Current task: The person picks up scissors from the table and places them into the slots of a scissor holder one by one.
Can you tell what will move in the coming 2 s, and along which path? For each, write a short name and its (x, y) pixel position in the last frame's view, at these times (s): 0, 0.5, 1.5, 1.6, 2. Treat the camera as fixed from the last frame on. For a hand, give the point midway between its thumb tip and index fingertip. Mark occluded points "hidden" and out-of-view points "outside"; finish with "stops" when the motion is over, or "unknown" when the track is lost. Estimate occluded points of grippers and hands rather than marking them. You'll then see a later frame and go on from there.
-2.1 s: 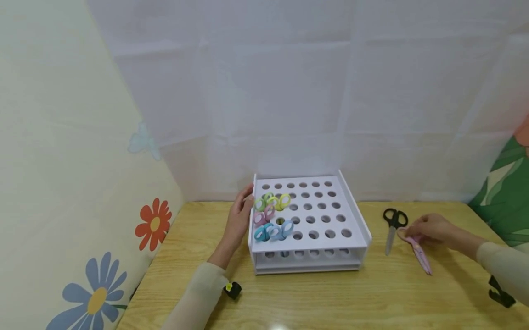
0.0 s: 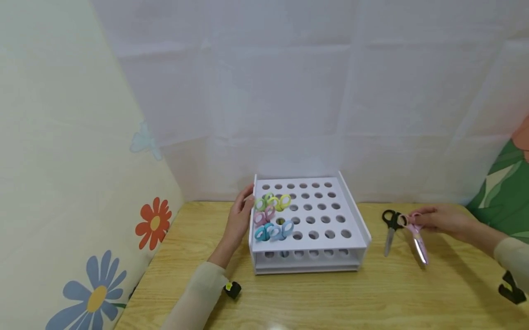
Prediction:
pink scissors: (417, 237) (415, 226) (395, 208) (392, 205) (375, 195)
right hand: (401, 218) (400, 207) (379, 189) (376, 187) (363, 178)

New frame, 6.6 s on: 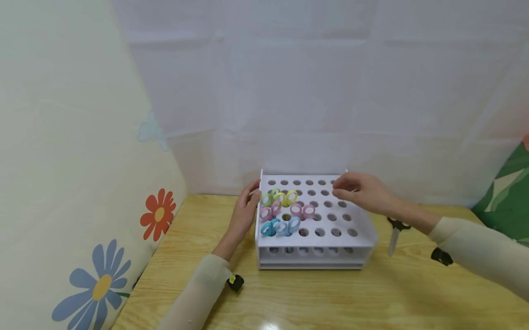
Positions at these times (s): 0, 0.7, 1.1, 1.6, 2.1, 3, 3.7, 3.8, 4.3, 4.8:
right hand: (325, 192) (373, 190) (386, 198) (389, 205) (392, 213) (391, 222) (389, 222) (389, 222) (389, 217) (388, 216)

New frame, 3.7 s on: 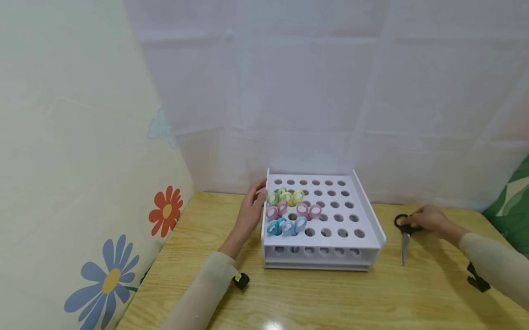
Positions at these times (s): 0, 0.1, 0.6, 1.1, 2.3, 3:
black-handled scissors: (406, 235) (406, 234) (406, 236) (406, 235) (417, 212) (402, 187)
right hand: (397, 224) (397, 224) (397, 219) (396, 218) (400, 185) (387, 160)

